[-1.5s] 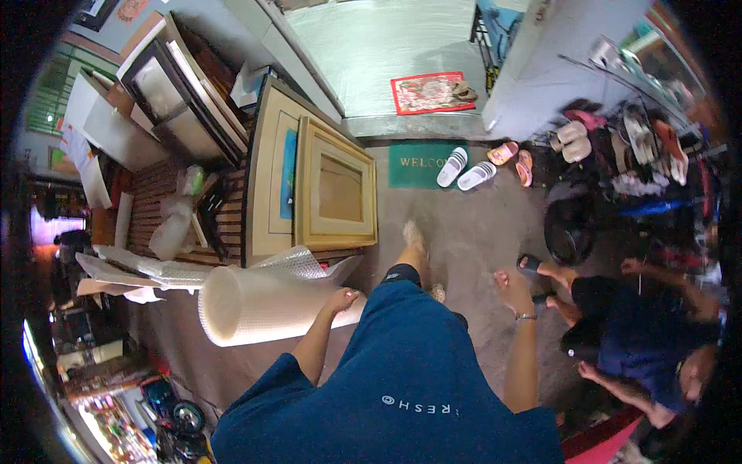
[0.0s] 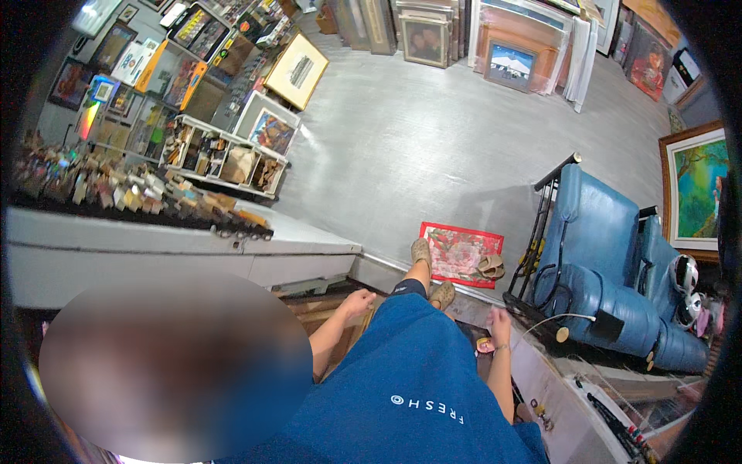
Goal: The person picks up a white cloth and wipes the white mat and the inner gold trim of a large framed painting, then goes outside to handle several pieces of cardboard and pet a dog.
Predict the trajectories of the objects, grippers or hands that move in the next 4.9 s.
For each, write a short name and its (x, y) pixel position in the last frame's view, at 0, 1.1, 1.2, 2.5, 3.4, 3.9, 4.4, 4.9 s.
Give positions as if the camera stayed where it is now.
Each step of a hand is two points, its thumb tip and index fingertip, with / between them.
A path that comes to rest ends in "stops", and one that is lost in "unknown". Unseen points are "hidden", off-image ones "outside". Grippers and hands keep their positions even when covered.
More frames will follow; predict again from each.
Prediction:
left hand: (375, 294)/(372, 300) (490, 147)/(484, 151) (492, 147)/(487, 152) (555, 84)/(549, 86) (588, 96)/(581, 97) (656, 98)/(652, 99) (631, 106)/(629, 112) (624, 104)/(621, 110)
right hand: (494, 309)/(489, 312) (489, 249)/(484, 257) (486, 248)/(482, 255) (472, 162)/(470, 167) (647, 159)/(644, 164) (661, 169)/(659, 176) (686, 163)/(685, 167) (662, 110)/(661, 114)

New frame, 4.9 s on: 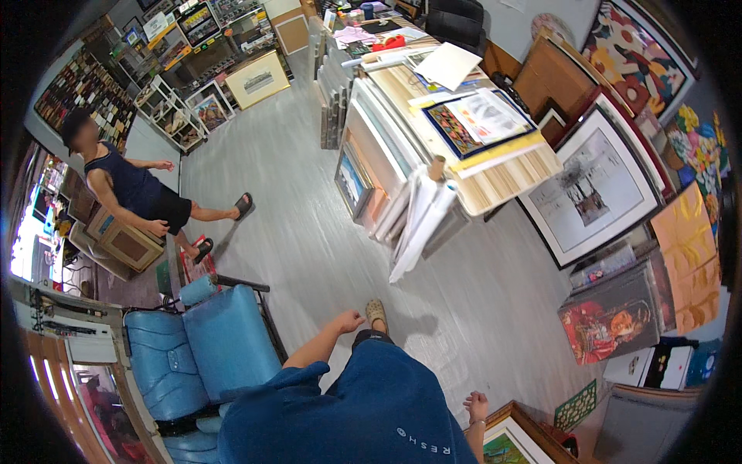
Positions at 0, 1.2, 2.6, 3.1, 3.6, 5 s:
left hand: (365, 319)/(358, 320) (431, 279)/(426, 283) (315, 304)/(315, 310) (278, 272)/(283, 279) (246, 231)/(249, 236) (226, 99)/(227, 104)
right hand: (475, 392)/(471, 394) (438, 400)/(431, 403) (436, 351)/(437, 354) (400, 269)/(407, 273) (297, 151)/(302, 156) (297, 39)/(298, 41)

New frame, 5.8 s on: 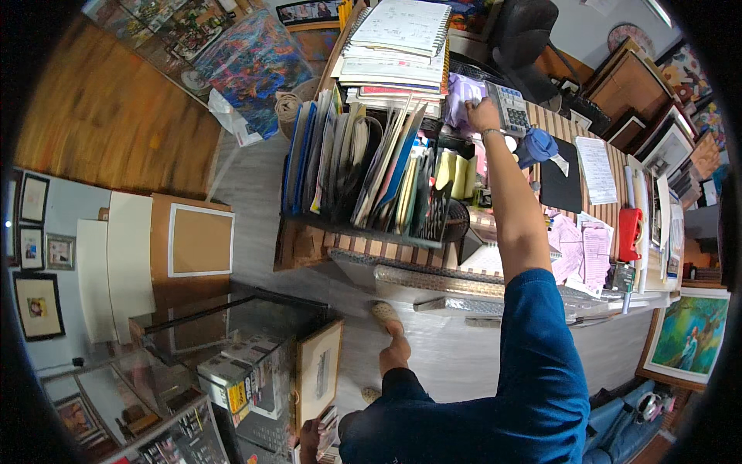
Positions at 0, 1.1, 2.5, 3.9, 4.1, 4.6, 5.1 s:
small white cloth: hidden hidden (525, 392) (638, 427) (649, 419) (681, 385) (696, 343)
left hand: (315, 419)/(318, 420) (305, 415)/(309, 418) (487, 419)/(490, 382) (640, 422)/(640, 421) (651, 413)/(649, 412) (682, 379)/(682, 379) (696, 343)/(696, 340)
right hand: (463, 102)/(481, 102) (482, 91)/(482, 93) (537, 387)/(547, 379) (639, 431)/(638, 428) (650, 424)/(650, 421) (680, 392)/(681, 389) (696, 348)/(697, 347)

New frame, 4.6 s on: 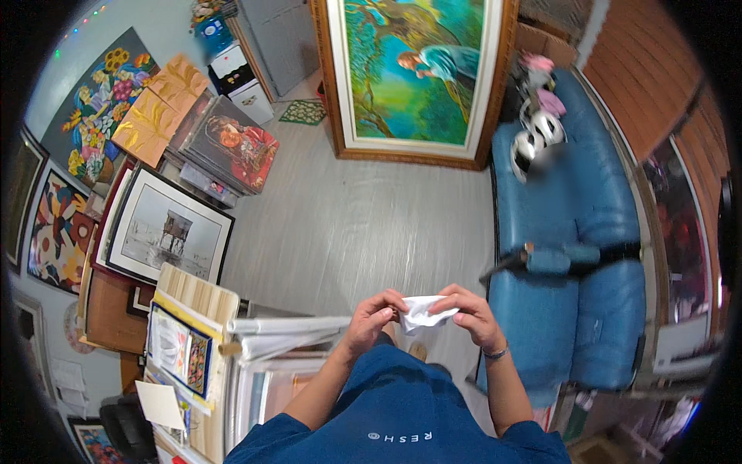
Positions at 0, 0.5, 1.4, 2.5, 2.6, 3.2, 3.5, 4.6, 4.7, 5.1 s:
small white cloth: (424, 312) (372, 125) outside outside outside outside outside outside outside outside
left hand: (397, 314)/(400, 312) (369, 130)/(365, 127) (285, 82)/(288, 84) (293, 92)/(295, 95) (293, 91)/(295, 95) (289, 97)/(290, 101) (288, 108)/(289, 112) (287, 120)/(288, 123) stops
right hand: (449, 316)/(439, 313) (382, 123)/(382, 114) outside outside outside outside outside outside outside outside

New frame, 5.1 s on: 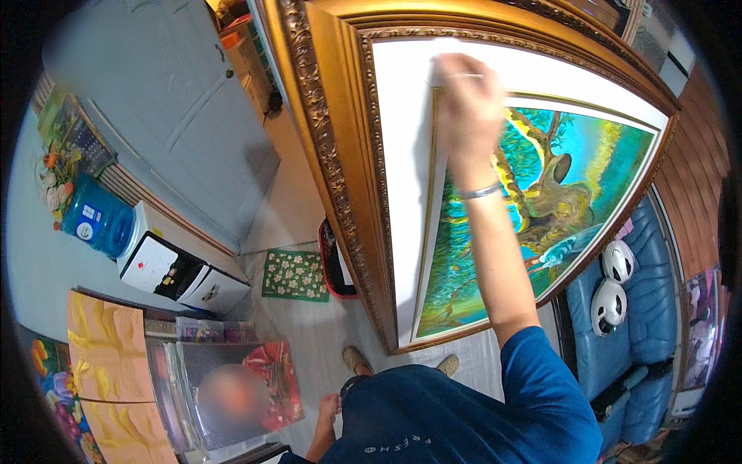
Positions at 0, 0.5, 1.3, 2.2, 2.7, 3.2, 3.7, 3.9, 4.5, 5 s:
small white cloth: (445, 48) (461, 42) (410, 75) (591, 83) (658, 122) (662, 122) (659, 111) (653, 107) (605, 78) (348, 61)
left hand: (337, 394)/(339, 396) (335, 389)/(338, 392) (351, 400)/(353, 398) (381, 427)/(384, 431) (448, 416)/(445, 419) (457, 412)/(452, 412) (468, 422)/(463, 423) (460, 421)/(457, 421) (436, 428)/(437, 429) (419, 444)/(424, 443)
right hand: (445, 80)/(441, 59) (457, 75)/(457, 65) (436, 108)/(425, 81) (567, 103)/(590, 82) (649, 121)/(657, 115) (654, 121)/(659, 114) (658, 113)/(659, 110) (650, 108)/(653, 105) (603, 87)/(604, 78) (364, 92)/(361, 86)

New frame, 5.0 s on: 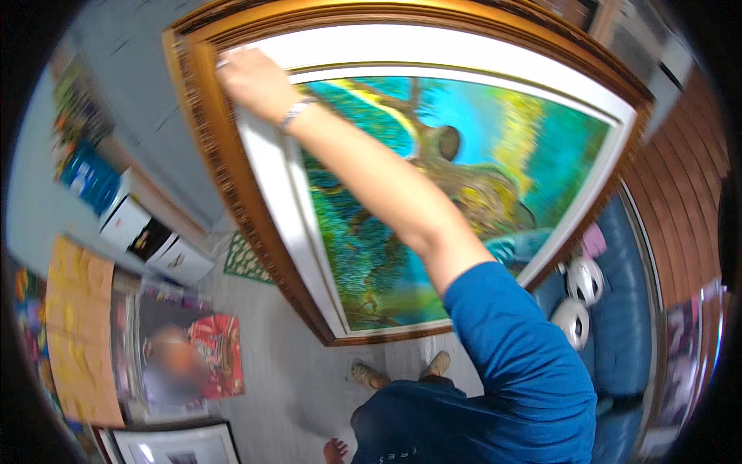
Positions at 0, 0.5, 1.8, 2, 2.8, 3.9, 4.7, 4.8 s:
small white cloth: (221, 63) (568, 73) hidden hidden (489, 316) (539, 268) (630, 110) (630, 112)
left hand: (331, 434)/(337, 435) (344, 415)/(347, 419) (439, 428)/(437, 432) (428, 398)/(423, 406) (424, 348)/(422, 351) (443, 344)/(442, 347) (436, 386)/(435, 390) (432, 391)/(432, 395)
right hand: (231, 82)/(233, 78) (570, 81)/(569, 77) (611, 170)/(612, 167) (579, 215)/(580, 214) (488, 319)/(488, 316) (536, 272)/(538, 268) (628, 116)/(629, 113) (627, 118)/(627, 114)

